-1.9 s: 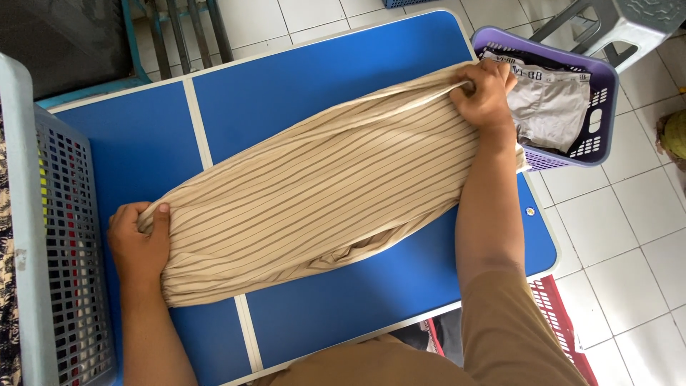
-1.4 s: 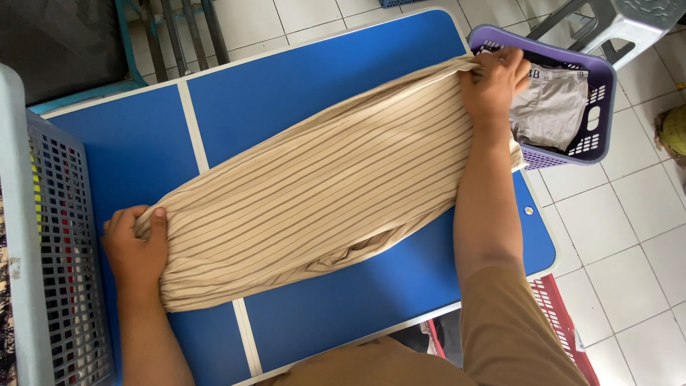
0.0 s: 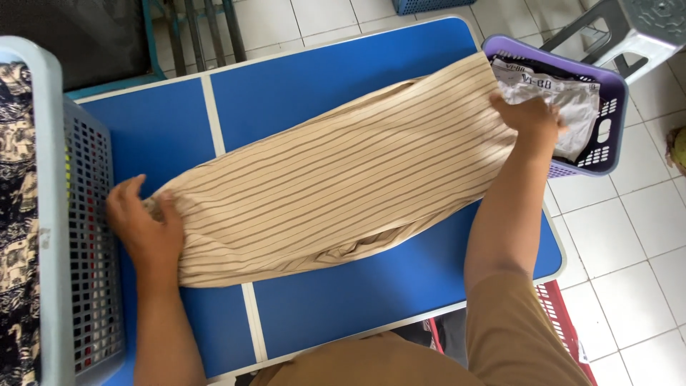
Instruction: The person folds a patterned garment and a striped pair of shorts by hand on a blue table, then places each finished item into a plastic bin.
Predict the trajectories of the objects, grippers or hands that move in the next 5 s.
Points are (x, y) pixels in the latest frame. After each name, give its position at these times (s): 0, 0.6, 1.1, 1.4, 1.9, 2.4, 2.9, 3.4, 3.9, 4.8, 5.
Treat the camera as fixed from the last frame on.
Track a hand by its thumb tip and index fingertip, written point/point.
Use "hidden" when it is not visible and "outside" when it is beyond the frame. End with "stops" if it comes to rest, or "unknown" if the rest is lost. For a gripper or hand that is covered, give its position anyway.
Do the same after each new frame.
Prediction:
beige striped shorts: (334, 180) (319, 174) (324, 178) (324, 180) (327, 189) (325, 193) (324, 190) (324, 187) (323, 183) (334, 195) (336, 198)
left hand: (164, 196)/(146, 179) (276, 248)/(236, 182) (304, 247)/(314, 223) (298, 241)/(314, 225) (302, 248)/(315, 228) (317, 276)/(316, 222) (328, 269)/(343, 256) (325, 251)/(304, 250) (339, 280)/(322, 212) (357, 300)/(370, 288) (359, 315)/(371, 297)
right hand: (489, 92)/(530, 102) (370, 132)/(383, 98) (380, 204)/(379, 205) (368, 219)/(373, 215) (355, 249)/(356, 250) (350, 269)/(352, 267) (349, 282)/(345, 269) (374, 224)/(380, 209) (432, 178)/(450, 144) (547, 155)/(551, 149) (568, 146)/(558, 156)

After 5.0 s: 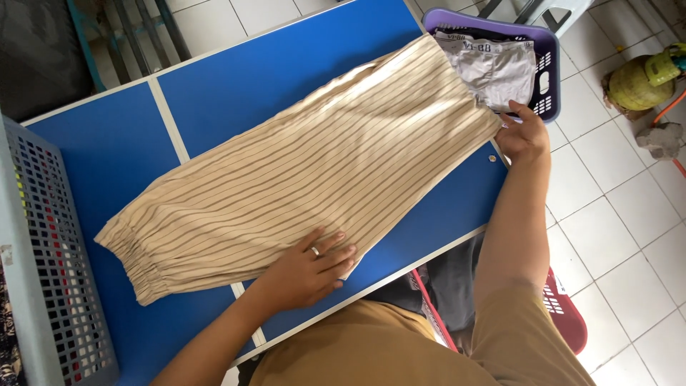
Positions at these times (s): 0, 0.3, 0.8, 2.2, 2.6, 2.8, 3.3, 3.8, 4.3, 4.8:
beige striped shorts: (307, 182) (304, 182) (311, 180) (204, 191) (241, 191) (272, 191) (307, 173) (299, 170) (317, 158) (315, 148)
left hand: (346, 282)/(354, 263) (258, 225)/(261, 211) (160, 217)/(114, 248) unknown
right hand: (511, 96)/(505, 109) (510, 98)/(494, 116) (520, 103)/(509, 100) (481, 106)/(496, 100) (490, 87)/(489, 87) (412, 85)/(377, 100) (344, 117)/(332, 126) (358, 123)/(356, 98) (415, 95)/(428, 72) (416, 93)/(425, 81)

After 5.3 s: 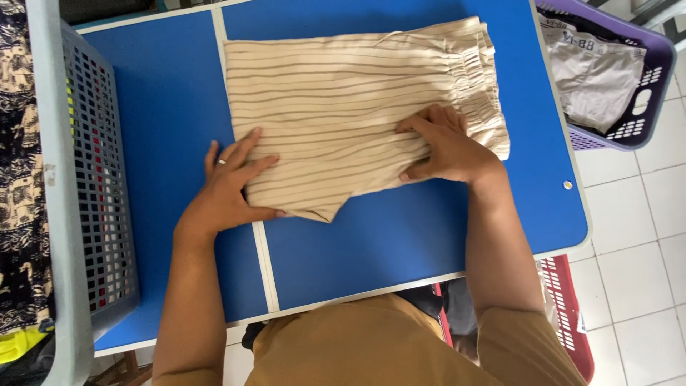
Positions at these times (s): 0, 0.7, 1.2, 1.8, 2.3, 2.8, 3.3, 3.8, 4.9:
beige striped shorts: (357, 116) (352, 112) (354, 111) (361, 117) (353, 137) (343, 163) (347, 166) (335, 166) (338, 176)
left hand: (281, 218)/(280, 162) (266, 196)/(271, 186) (307, 182)/(297, 145) (314, 193)/(302, 148) (252, 184)/(235, 139) (258, 150)/(253, 120) (241, 144)/(227, 137) (211, 141)/(189, 132) (195, 135)/(198, 133)
right hand: (406, 178)/(401, 136) (442, 146)/(439, 143) (370, 152)/(372, 103) (445, 89)/(465, 63) (452, 95)/(484, 80) (443, 90)/(469, 81) (441, 90)/(471, 83) (461, 88)/(475, 79) (448, 100)/(478, 68)

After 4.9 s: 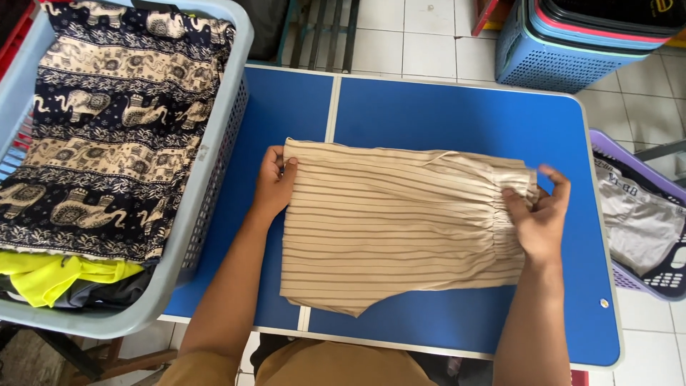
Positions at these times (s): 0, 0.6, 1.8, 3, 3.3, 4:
beige striped shorts: (397, 225) (394, 231) (353, 215) (89, 166) (107, 164) (79, 166)
left hand: (294, 157)/(294, 157) (300, 169)/(299, 167) (202, 331)/(230, 319) outside outside (147, 263)/(127, 207)
right hand: (509, 192)/(540, 173) (509, 208)/(499, 183) (534, 67)/(547, 51) unknown

